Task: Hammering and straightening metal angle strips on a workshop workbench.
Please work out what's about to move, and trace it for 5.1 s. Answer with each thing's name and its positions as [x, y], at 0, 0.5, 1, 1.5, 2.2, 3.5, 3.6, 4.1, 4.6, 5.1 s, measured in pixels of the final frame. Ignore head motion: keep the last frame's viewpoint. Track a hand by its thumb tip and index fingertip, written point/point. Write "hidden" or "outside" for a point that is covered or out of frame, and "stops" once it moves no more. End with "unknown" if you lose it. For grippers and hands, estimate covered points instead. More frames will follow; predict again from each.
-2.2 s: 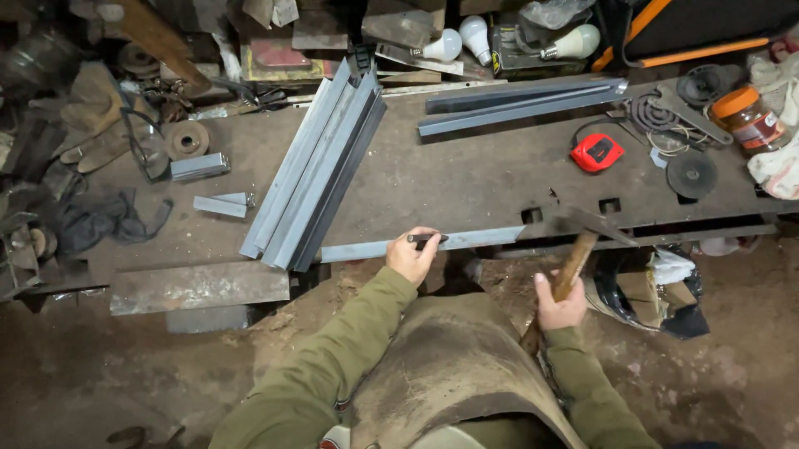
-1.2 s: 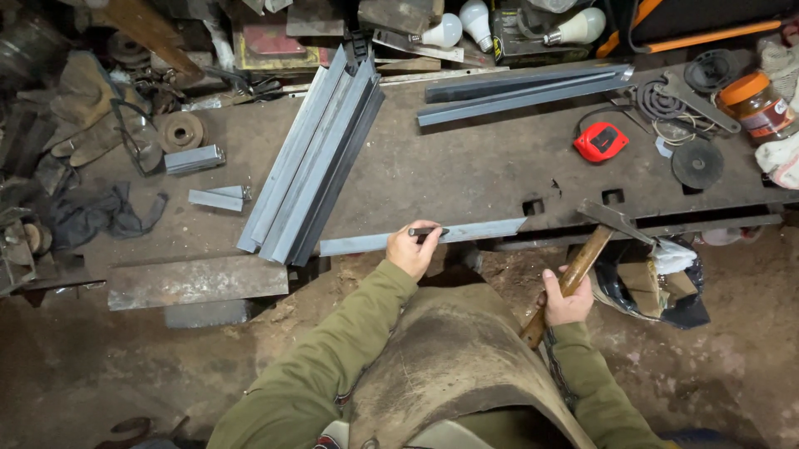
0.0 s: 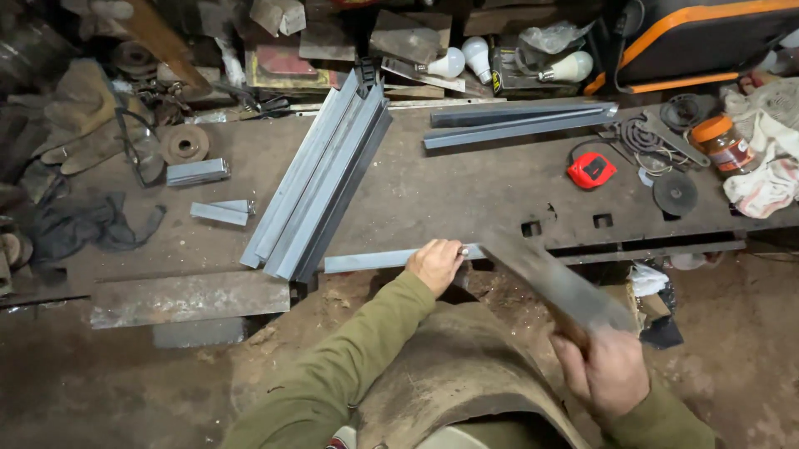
wooden-handled hammer: [564, 312] [511, 243] [508, 229] [514, 225] [514, 224] [475, 275] [482, 266] [474, 235] [512, 225] [516, 225]
dark metal center punch: [461, 252] [455, 252] [369, 252] [383, 256] [384, 254] [418, 257] [418, 254] [378, 243] [362, 253] [367, 254]
gray metal angle strip: [422, 257] [430, 263] [431, 258] [428, 260] [430, 259] [428, 261] [430, 261] [433, 263] [460, 255] [460, 254]
left hand: [461, 257]/[458, 249] [465, 253]/[459, 251] [379, 248]/[383, 243] [393, 255]/[395, 252] [395, 254]/[398, 252] [420, 257]/[414, 255] [422, 254]/[415, 255] [387, 239]/[390, 241] [373, 252]/[374, 251] [378, 253]/[379, 250]
right hand: [557, 334]/[559, 302] [489, 276]/[513, 260] [484, 262]/[509, 248] [489, 261]/[510, 251] [488, 260]/[511, 250] [485, 307]/[489, 280] [474, 300]/[489, 276] [467, 265]/[484, 251] [491, 259]/[512, 249] [493, 259]/[513, 249]

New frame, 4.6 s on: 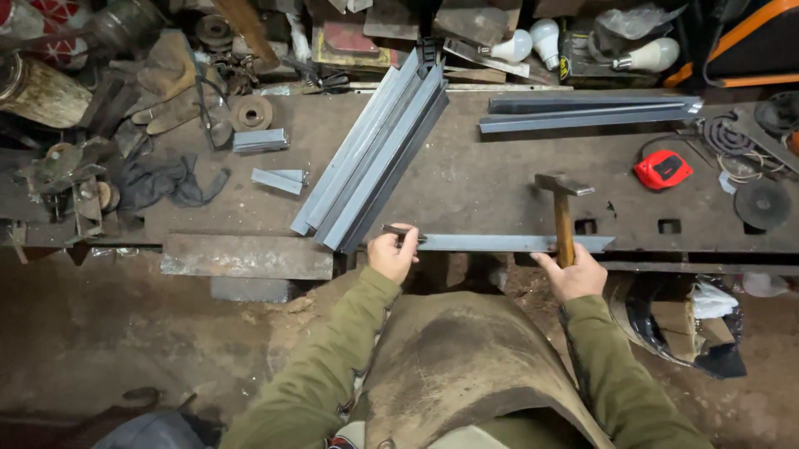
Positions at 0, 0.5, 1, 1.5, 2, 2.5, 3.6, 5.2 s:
wooden-handled hammer: [563, 222] [568, 223] [566, 222] [484, 261] [519, 249] [534, 221] [576, 252] [517, 186]
dark metal center punch: [403, 232] [409, 233] [414, 237] [426, 237] [438, 236] [387, 232] [381, 263] hidden
gray metal angle strip: [506, 243] [509, 244] [511, 242] [517, 239] [514, 241] [510, 236] [363, 146] [363, 146]
left hand: [415, 232]/[415, 232] [420, 234]/[421, 231] [428, 236]/[425, 233] [435, 244]/[432, 229] [439, 240]/[435, 232] [395, 225]/[402, 219] [410, 212]/[418, 201] [679, 441]/[667, 414]
right hand: [535, 255]/[559, 247] [538, 255]/[560, 248] [537, 255]/[564, 244] [503, 296]/[510, 268] [514, 280]/[522, 259] [515, 251]/[535, 242] [550, 283]/[570, 278] [542, 207]/[543, 190]

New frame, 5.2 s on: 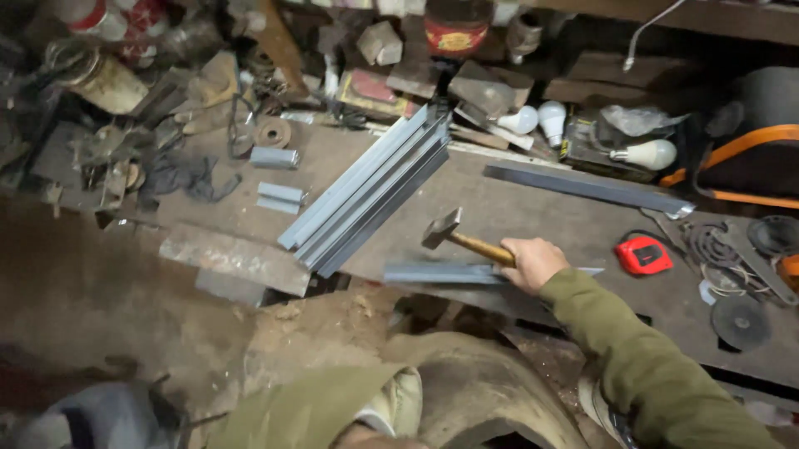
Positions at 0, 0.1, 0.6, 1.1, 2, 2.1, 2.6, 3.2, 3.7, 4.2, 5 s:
wooden-handled hammer: [479, 247] [479, 238] [600, 311] [581, 359] [576, 316] [577, 315] [574, 305] [612, 379] [611, 396] [603, 381] [555, 368]
dark metal center punch: hidden hidden hidden hidden hidden hidden [455, 293] [479, 290] [480, 291] [481, 291] hidden
gray metal angle strip: [491, 274] [491, 274] [495, 259] [464, 291] [477, 303] [479, 305] [478, 299] [478, 294] [477, 296] [478, 295] [470, 297]
left hand: outside [387, 420]/[406, 412] [452, 268]/[455, 261] [427, 300]/[427, 295] [433, 305]/[432, 303] [432, 307]/[434, 298] [463, 298]/[468, 294] [487, 292]/[489, 290] [488, 294]/[489, 291] [489, 294]/[489, 291] [501, 313]/[503, 300]
right hand: [499, 271]/[503, 256] [500, 263]/[505, 252] [571, 334]/[584, 334] [541, 369]/[560, 379] [541, 333]/[567, 342] [541, 332]/[571, 338] [540, 325]/[566, 329] [575, 374]/[581, 384] [584, 395]/[583, 396] [571, 389]/[573, 391] [557, 413]/[577, 379]

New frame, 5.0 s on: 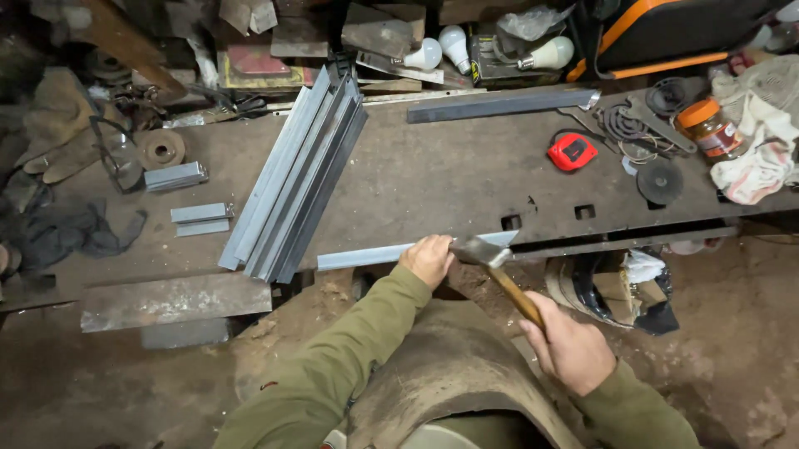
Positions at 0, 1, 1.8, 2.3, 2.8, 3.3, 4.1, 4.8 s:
wooden-handled hammer: [512, 288] [500, 223] [507, 219] [509, 219] [508, 223] [460, 280] [466, 224] [494, 215]
dark metal center punch: hidden [428, 234] [379, 247] [381, 247] [400, 254] [390, 247] [371, 235] [351, 250]
gray metal angle strip: [418, 251] [419, 248] [426, 247] [426, 247] [426, 246] [430, 248] [427, 248] [446, 244]
left hand: [451, 254]/[448, 242] [442, 233]/[440, 231] [391, 245]/[392, 244] [394, 246]/[395, 244] [407, 251]/[403, 247] [412, 257]/[409, 240] [386, 234]/[387, 236] [361, 248]/[363, 246]
right hand: [526, 327]/[533, 290] [470, 254]/[494, 249] [477, 251]/[500, 241] [478, 252]/[501, 240] [486, 258]/[510, 247] [479, 314]/[486, 289] [452, 256]/[470, 238] [473, 251]/[491, 240]

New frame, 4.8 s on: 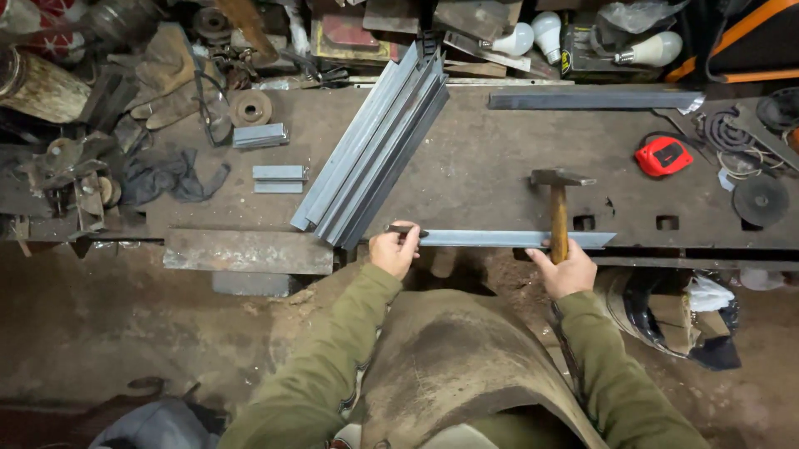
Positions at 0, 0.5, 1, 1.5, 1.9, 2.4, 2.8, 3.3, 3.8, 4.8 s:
wooden-handled hammer: [559, 218] [561, 219] [558, 222] [490, 266] [514, 248] [539, 211] [544, 224] [575, 245] [592, 295] [624, 297]
dark metal center punch: [406, 231] [411, 231] [430, 239] [416, 237] [404, 235] [387, 233] [457, 242] [339, 195] [463, 164] [443, 211]
gray metal angle strip: [506, 239] [509, 240] [510, 237] [513, 237] [514, 235] [509, 230] [554, 220] [371, 117] [356, 134] [356, 134]
gray metal angle strip: [594, 101] [594, 101] [594, 101] [594, 101] [594, 101] [594, 101] [594, 101] [594, 101] [594, 101] [503, 199]
left hand: [417, 230]/[418, 228] [421, 231]/[421, 229] [436, 237]/[431, 232] [440, 239]/[436, 229] [443, 237]/[441, 230] [399, 222]/[401, 209] [469, 251]/[465, 236] [349, 176]/[330, 177] [487, 149]/[475, 126] [456, 215]/[450, 207]
right hand: [530, 252]/[550, 244] [533, 252]/[554, 244] [538, 255]/[557, 243] [505, 299]/[519, 278] [509, 276]/[522, 258] [524, 243]/[545, 232] [533, 247]/[556, 225] [554, 273]/[581, 245] [575, 316]/[600, 299] [598, 321]/[624, 313]

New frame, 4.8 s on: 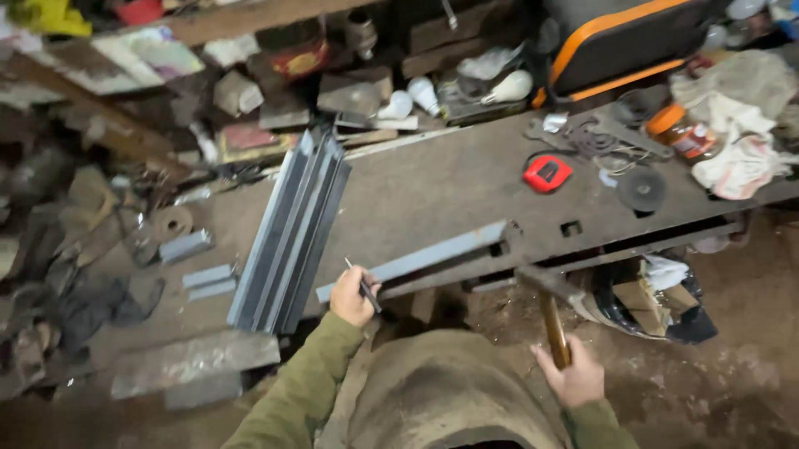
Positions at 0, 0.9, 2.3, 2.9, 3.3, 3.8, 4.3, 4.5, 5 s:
wooden-handled hammer: [553, 322] [493, 253] [493, 255] [496, 268] [474, 327] [485, 311] [464, 266] [480, 259] [488, 254]
dark metal center punch: [363, 286] [347, 317] [401, 287] [421, 292] [410, 289] [398, 285] [384, 281] [346, 292] [368, 293]
gray metal angle strip: [415, 261] [404, 294] [401, 293] [398, 296] [400, 296] [399, 298] [399, 298] [412, 291] [419, 287]
left hand: [378, 285]/[368, 281] [359, 308]/[358, 299] [410, 286]/[413, 283] [426, 292]/[421, 288] [429, 297]/[424, 289] [431, 301]/[428, 292] [398, 278]/[400, 277] [350, 287]/[361, 282] [377, 292]/[379, 289]
right hand: [536, 352]/[557, 337] [469, 290]/[492, 274] [466, 288]/[490, 274] [482, 304]/[500, 287] [488, 360]/[494, 333] [490, 344]/[496, 323] [449, 298]/[469, 282] [463, 292]/[484, 279] [467, 288]/[486, 275]

